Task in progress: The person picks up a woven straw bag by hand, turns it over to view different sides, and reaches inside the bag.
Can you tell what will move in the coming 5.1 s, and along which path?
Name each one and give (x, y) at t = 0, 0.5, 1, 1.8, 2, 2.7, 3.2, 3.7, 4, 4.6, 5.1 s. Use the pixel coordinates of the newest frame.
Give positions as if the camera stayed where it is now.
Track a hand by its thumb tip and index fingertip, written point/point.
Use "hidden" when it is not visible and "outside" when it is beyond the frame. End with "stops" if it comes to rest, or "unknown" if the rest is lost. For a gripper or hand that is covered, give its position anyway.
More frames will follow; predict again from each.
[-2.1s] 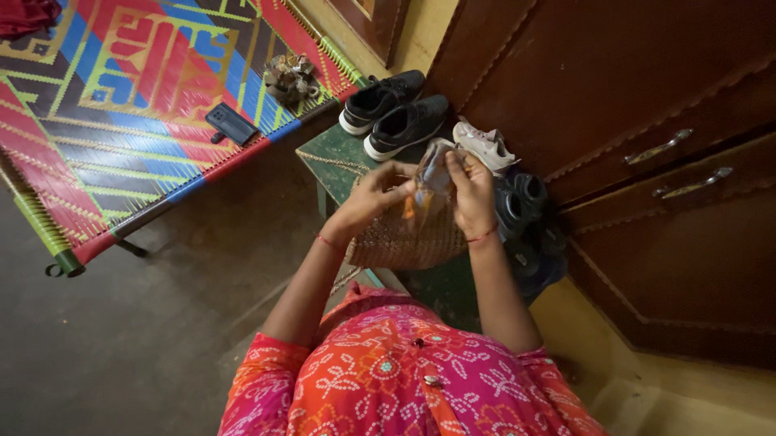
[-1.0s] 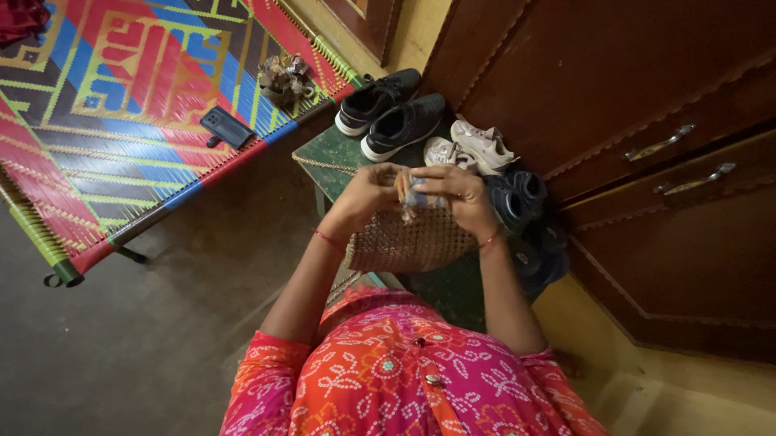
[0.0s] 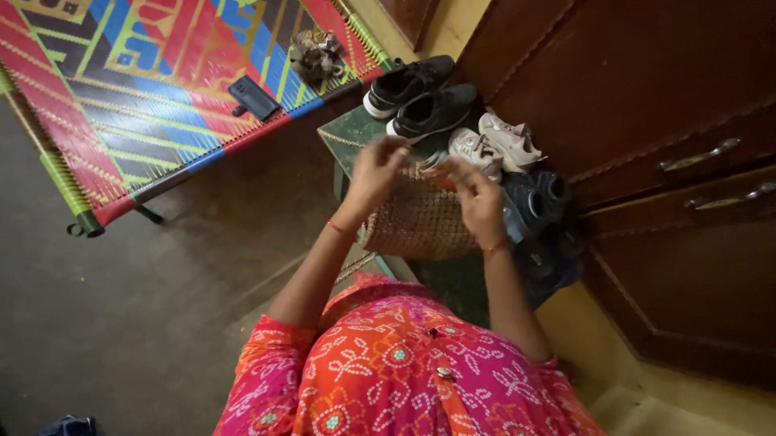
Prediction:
woven straw bag: (418, 218) (414, 203) (419, 199) (419, 202) (432, 198) (452, 198) (452, 208) (444, 204) (423, 195) (424, 179) (414, 191)
grey and orange cloth: (436, 170) (429, 185) (422, 184) hidden hidden hidden hidden hidden hidden hidden hidden
left hand: (404, 151)/(404, 143) (387, 166)/(385, 184) (374, 155)/(395, 172) (358, 147)/(392, 157) (354, 147)/(396, 161) (363, 138)/(408, 150) (429, 170)/(428, 163) (397, 153)/(397, 161) (391, 144)/(391, 145) (380, 141)/(386, 147) (375, 150)/(382, 161)
right hand: (453, 176)/(452, 158) (436, 173)/(443, 160) (416, 190)/(426, 173) (417, 163)/(424, 161) (387, 176)/(398, 158) (390, 177)/(396, 156) (468, 185)/(483, 174) (404, 229)/(407, 208) (469, 181)/(469, 163) (450, 173)/(454, 157) (411, 204)/(404, 189)

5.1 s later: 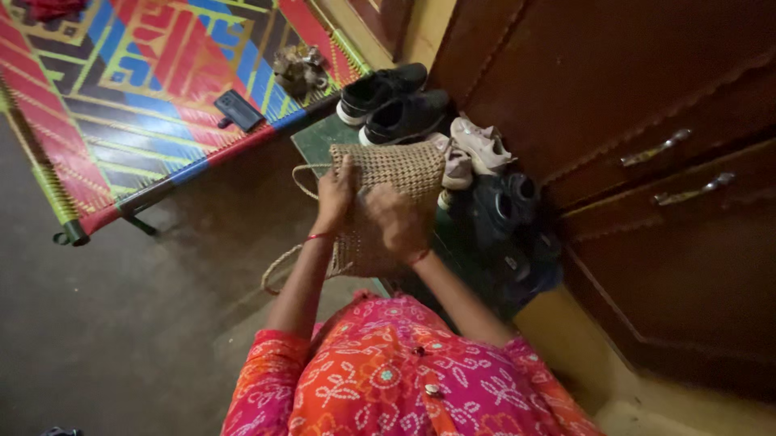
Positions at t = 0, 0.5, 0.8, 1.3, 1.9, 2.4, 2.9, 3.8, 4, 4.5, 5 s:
woven straw bag: (383, 200) (383, 205) (399, 214) (371, 215) (417, 192) (418, 187) (403, 192) (404, 186) (388, 194) (397, 184) (380, 187)
left hand: (348, 159)/(356, 170) (338, 140)/(344, 156) (373, 149)/(374, 163) (323, 154)/(333, 162) (372, 148)/(383, 171) (371, 153)/(385, 171) (367, 132)/(396, 135) (403, 205)/(414, 176) (390, 177)/(391, 169) (375, 173)/(376, 157) (376, 172)/(382, 160)
right hand: (383, 213)/(374, 198) (412, 238)/(408, 222) (444, 182)/(445, 165) (423, 228)/(425, 215) (388, 207)/(390, 185) (380, 195)/(378, 171) (417, 201)/(417, 189) (418, 186)/(427, 170) (442, 185)/(444, 178) (423, 173)/(425, 149) (384, 196)/(390, 165)

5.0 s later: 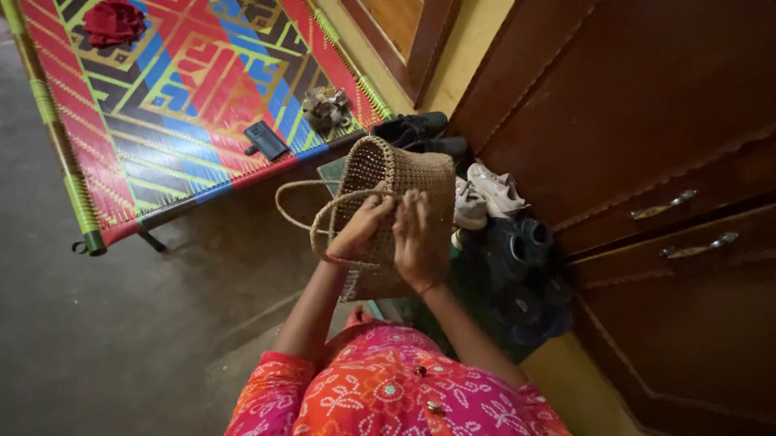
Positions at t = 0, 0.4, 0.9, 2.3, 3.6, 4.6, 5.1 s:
woven straw bag: (394, 216) (403, 227) (399, 225) (391, 223) (397, 212) (388, 205) (402, 198)
left hand: (392, 200)/(399, 190) (391, 209)/(401, 193) (388, 193)/(396, 177) (392, 191)/(422, 208) (376, 165)/(397, 186) (365, 157)/(370, 164) (377, 171)/(391, 176)
right hand: (399, 222)/(408, 194) (399, 188)/(399, 158) (453, 195)/(449, 176) (404, 239)/(409, 221) (374, 219)/(379, 192) (386, 208)/(394, 187) (414, 191)/(426, 174)

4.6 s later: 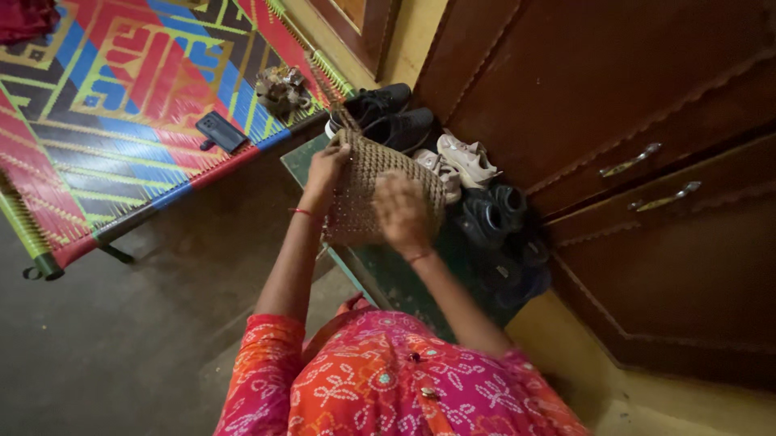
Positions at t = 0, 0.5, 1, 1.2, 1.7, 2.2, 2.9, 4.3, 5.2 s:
woven straw bag: (376, 194) (391, 187) (392, 199) (401, 199) (396, 197) (401, 200) (433, 243) (499, 279) (487, 283)
grey and orange cloth: hidden hidden hidden hidden hidden hidden hidden (504, 312) (474, 308)
left hand: (347, 147)/(353, 153) (363, 162)/(377, 165) (348, 152)/(370, 168) (360, 158)/(373, 163) (346, 154)/(375, 169) (330, 148)/(377, 161) (428, 242)/(432, 229) (435, 288)/(432, 269) (474, 272)/(474, 262)
right hand: (376, 200)/(382, 177) (403, 180)/(414, 161) (430, 175)/(443, 163) (381, 183)/(390, 167) (359, 226)/(365, 199) (347, 226)/(356, 197) (448, 234)/(459, 223) (497, 301)/(507, 293) (468, 300)/(482, 300)

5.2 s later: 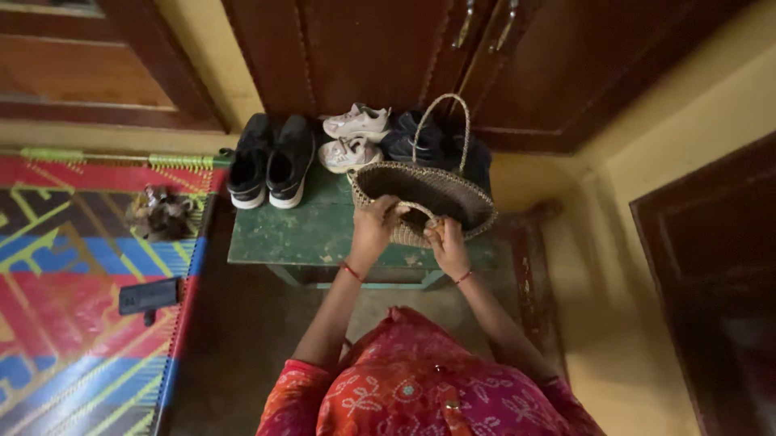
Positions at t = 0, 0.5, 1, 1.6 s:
woven straw bag: (422, 203) (422, 209) (418, 210) (410, 214)
left hand: (403, 209)/(396, 201) (386, 206)/(389, 201) (386, 214)/(387, 208) (381, 217)/(382, 209)
right hand: (424, 228)/(434, 216) (426, 241)/(430, 235) (426, 239)/(430, 228) (444, 245)/(450, 234)

